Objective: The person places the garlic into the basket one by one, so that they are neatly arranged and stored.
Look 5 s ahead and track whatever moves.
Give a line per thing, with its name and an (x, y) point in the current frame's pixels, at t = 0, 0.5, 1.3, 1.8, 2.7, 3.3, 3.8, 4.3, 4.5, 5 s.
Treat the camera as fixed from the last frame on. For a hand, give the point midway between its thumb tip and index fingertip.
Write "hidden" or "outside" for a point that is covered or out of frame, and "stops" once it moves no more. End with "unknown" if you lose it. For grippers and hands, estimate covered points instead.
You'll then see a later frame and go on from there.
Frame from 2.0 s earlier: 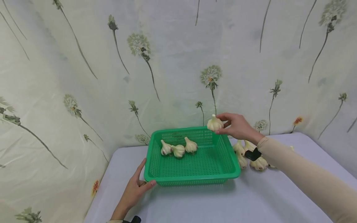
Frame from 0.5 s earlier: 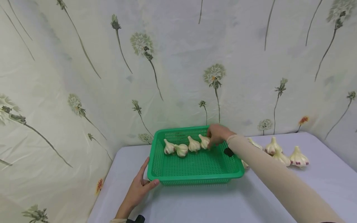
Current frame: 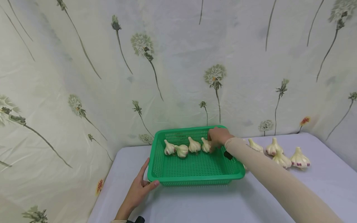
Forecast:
white garlic bulb: (246, 164) (246, 164) (246, 164) (246, 164) (246, 164) (246, 164) (245, 162) (247, 161) (249, 156) (250, 142)
right hand: (215, 146) (216, 148) (216, 144) (220, 133) (257, 154) (251, 162) (248, 162) (249, 161) (253, 157) (256, 143)

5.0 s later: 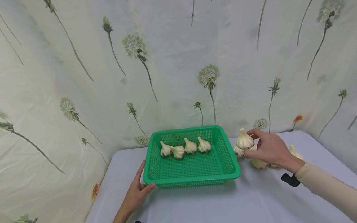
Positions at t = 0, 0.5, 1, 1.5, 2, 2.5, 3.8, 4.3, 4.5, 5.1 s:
white garlic bulb: (244, 141) (225, 132) (195, 133) (175, 144) (168, 158) (166, 161) stops
right hand: (251, 142) (231, 134) (203, 134) (183, 144) (175, 157) (174, 161) (171, 159) (182, 146) (200, 141) (253, 144)

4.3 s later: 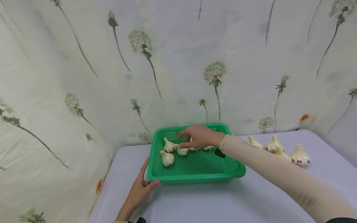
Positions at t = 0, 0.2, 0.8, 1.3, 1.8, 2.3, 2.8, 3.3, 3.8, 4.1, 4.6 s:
white garlic bulb: (264, 160) (264, 160) (264, 160) (265, 159) (265, 159) (265, 160) (263, 151) (247, 134) (215, 131) (196, 140) (182, 157)
right hand: (186, 143) (204, 139) (258, 142) (265, 158) (268, 159) (267, 160) (266, 153) (251, 136) (222, 133) (204, 141) (189, 155)

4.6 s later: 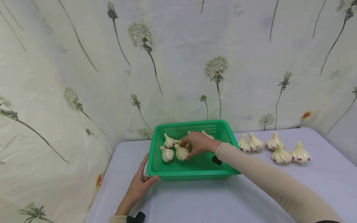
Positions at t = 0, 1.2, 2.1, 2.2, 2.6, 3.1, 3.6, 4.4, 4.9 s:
white garlic bulb: (281, 155) (281, 155) (281, 155) (281, 155) (281, 155) (281, 155) (280, 158) (274, 151) (255, 134)
right hand: (189, 151) (189, 153) (226, 130) (236, 128) (269, 131) (284, 152) (282, 157) (274, 151) (255, 136)

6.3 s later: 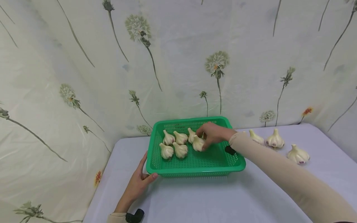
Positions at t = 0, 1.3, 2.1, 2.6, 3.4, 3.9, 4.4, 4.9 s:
white garlic bulb: (199, 144) (196, 149) stops
white garlic bulb: (298, 155) (298, 155) (298, 155) (298, 155) (299, 155) (297, 151) (285, 133) (253, 124)
right hand: (204, 144) (203, 149) (230, 129) (283, 136) (300, 154) (295, 151) (284, 136) (255, 128)

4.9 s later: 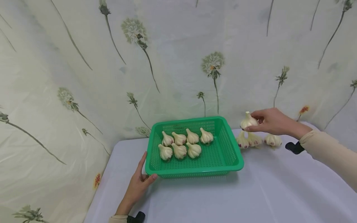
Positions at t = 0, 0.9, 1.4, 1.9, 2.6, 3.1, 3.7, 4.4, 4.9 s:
white garlic bulb: (249, 122) (214, 135) (214, 141) (215, 143) stops
right hand: (252, 126) (219, 136) (219, 141) (222, 143) (222, 145) (222, 146) (218, 132) (247, 135) (245, 139)

